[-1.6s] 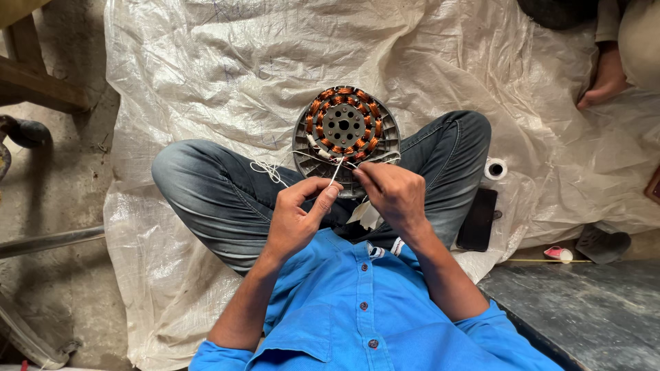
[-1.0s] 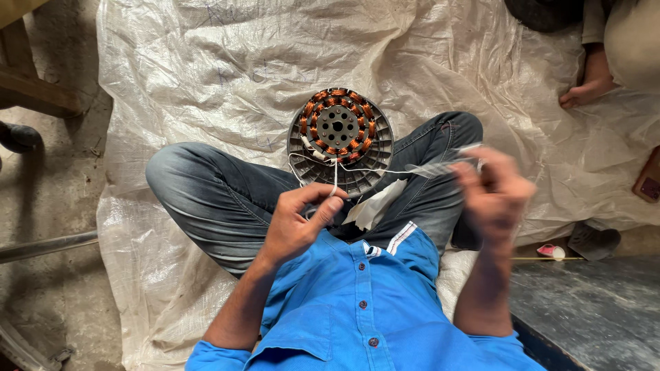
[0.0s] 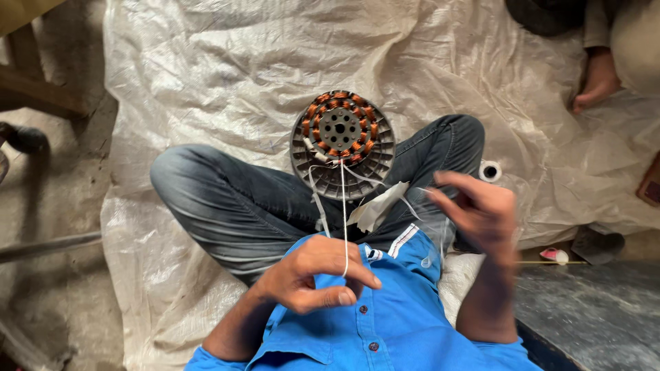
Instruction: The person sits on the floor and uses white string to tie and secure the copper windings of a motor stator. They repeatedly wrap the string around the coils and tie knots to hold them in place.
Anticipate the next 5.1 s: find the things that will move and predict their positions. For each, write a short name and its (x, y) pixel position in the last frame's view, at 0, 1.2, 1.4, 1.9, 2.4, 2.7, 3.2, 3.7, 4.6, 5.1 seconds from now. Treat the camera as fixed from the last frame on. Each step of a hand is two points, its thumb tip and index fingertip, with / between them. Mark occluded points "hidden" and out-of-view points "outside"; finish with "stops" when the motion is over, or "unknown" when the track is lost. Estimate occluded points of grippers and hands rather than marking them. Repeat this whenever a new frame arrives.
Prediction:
white string: (344, 216) (293, 190) (305, 180) (310, 198) (317, 186) (335, 159) (335, 149) (334, 148) (341, 153) (367, 217)
left hand: (349, 300)/(370, 281) (228, 246)/(275, 243) (231, 249)/(280, 240) (262, 268)/(323, 292) (296, 244)/(334, 252) (290, 62)/(300, 52) (293, 76)/(292, 75) (337, 162)/(335, 152) stops
right hand: (436, 201)/(445, 185) (353, 185)/(360, 178) (401, 250)/(402, 250) (400, 187)/(408, 176) (349, 182)/(346, 174) (349, 189)/(344, 182) (355, 183)/(355, 177) (346, 140)/(348, 134) (350, 177)/(360, 166) (457, 329)/(448, 320)

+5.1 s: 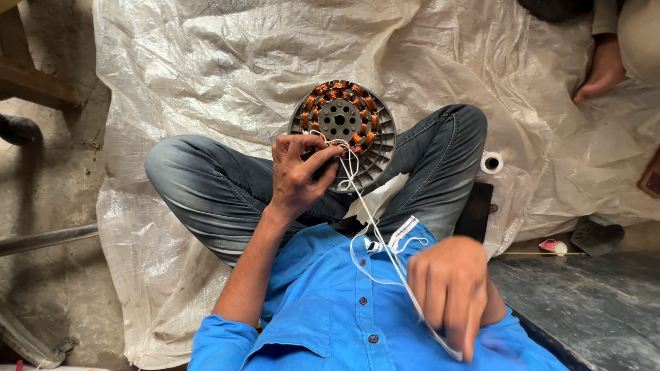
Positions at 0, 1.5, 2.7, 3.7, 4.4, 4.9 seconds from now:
white string: (369, 218) (391, 251) (365, 225) (366, 223) (378, 233) (378, 235)
left hand: (335, 165)/(339, 151) (337, 165)/(340, 150) (339, 165)/(341, 151) (341, 164)/(346, 152) (357, 226)/(345, 211) (354, 211)/(350, 198)
right hand: (459, 332)/(450, 323) (413, 234)/(419, 230) (355, 209)/(357, 206) (362, 221)/(361, 221) (412, 172)/(402, 174) (381, 203)/(378, 201)

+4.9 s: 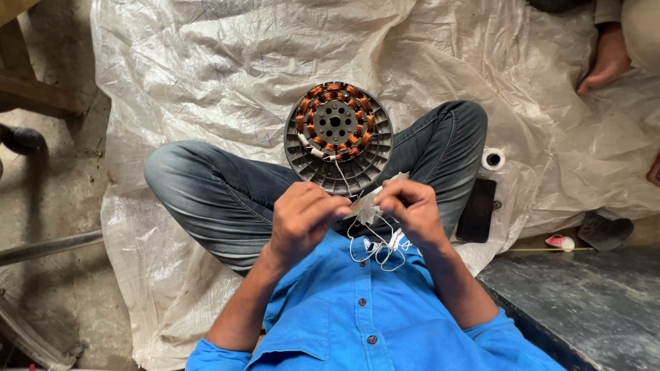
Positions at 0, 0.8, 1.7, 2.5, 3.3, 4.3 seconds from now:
white string: (375, 237) (369, 232) (377, 243) (378, 240) (335, 201) (342, 211)
left hand: (351, 214)/(347, 201) (345, 195)/(339, 188) (352, 173)/(341, 171) (335, 173)/(338, 162) (367, 228)/(369, 207) (312, 186)/(333, 174)
right hand: (379, 204)/(375, 201) (353, 200)/(353, 187) (361, 146)/(368, 144) (345, 139)/(351, 135) (333, 274)/(329, 258) (354, 168)/(349, 163)

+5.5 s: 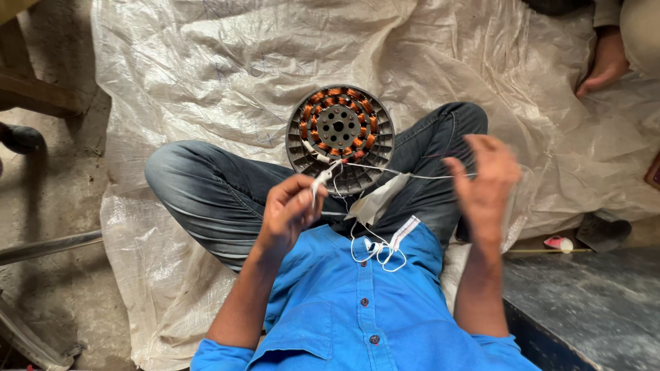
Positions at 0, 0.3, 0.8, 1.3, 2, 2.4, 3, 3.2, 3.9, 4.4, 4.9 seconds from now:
white string: (345, 201) (331, 212) (327, 192) (340, 193) (338, 182) (329, 179) (336, 177) (337, 176) (348, 173) (399, 164) (389, 168)
left hand: (304, 196)/(321, 195) (269, 294)/(299, 281) (256, 313)/(297, 293) (287, 277)/(332, 256) (294, 281)/(338, 262) (265, 325)/(319, 297) (264, 335)/(329, 307) (265, 320)/(327, 295) (270, 318)/(340, 316) (333, 120)/(364, 136) (287, 37)/(280, 40)
right hand: (446, 165)/(467, 143) (373, 182)/(380, 163) (492, 154)/(491, 155) (384, 178)/(394, 163) (386, 176)/(393, 164) (442, 161)/(448, 166) (363, 174)/(373, 162) (380, 165)/(387, 161) (366, 187)/(362, 171) (355, 194)/(350, 185) (358, 193)/(357, 186)

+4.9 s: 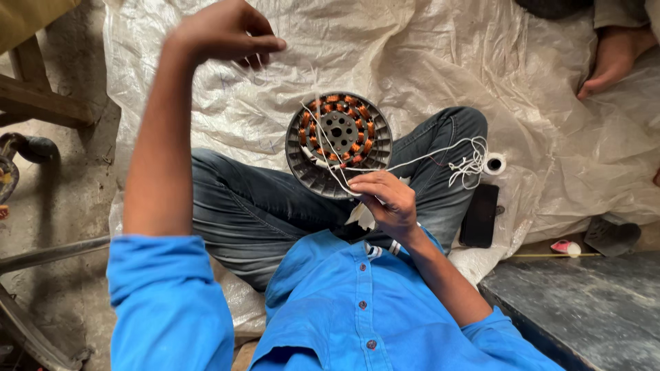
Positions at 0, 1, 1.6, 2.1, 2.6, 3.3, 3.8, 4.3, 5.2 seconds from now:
white string: (387, 169) (401, 156) (395, 160) (384, 234) (388, 228) (391, 254) (392, 256) (390, 250) (389, 246)
left hand: (286, 44)/(280, 47) (329, 174)/(337, 161) (328, 173)/(335, 156) (328, 172)/(334, 157) (328, 170)/(332, 155) (330, 176)/(334, 161) (330, 178)/(336, 162) (333, 173)/(332, 161) (334, 181)/(340, 168)
right hand: (357, 194)/(355, 186) (329, 116)/(333, 111) (360, 169)/(369, 154) (377, 211)/(379, 198) (341, 193)/(348, 187) (338, 189)/(345, 178) (344, 192)/(354, 180) (346, 195)/(352, 191) (347, 226)/(352, 222)

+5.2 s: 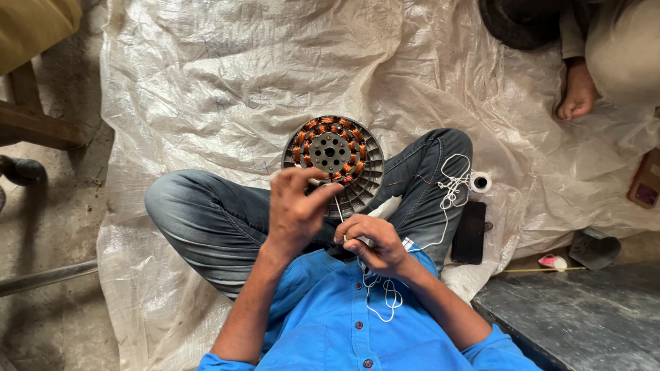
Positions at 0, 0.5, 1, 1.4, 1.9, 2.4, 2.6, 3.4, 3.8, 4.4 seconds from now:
left hand: (331, 200)/(336, 189) (360, 279)/(376, 264) (355, 240)/(366, 225) (352, 242)/(353, 228) (347, 229)/(347, 221) (332, 209)/(337, 208) (336, 220)/(342, 225) (342, 200)/(330, 197) (332, 197)/(327, 198) (336, 202)/(340, 189)
right hand: (345, 245)/(350, 240) (382, 191)/(386, 180) (378, 215)/(376, 208) (357, 234)/(355, 224) (359, 232)/(358, 224) (363, 212)/(370, 207) (371, 209)/(378, 204) (350, 165)/(353, 164) (345, 162)/(347, 159) (336, 169)/(340, 159)

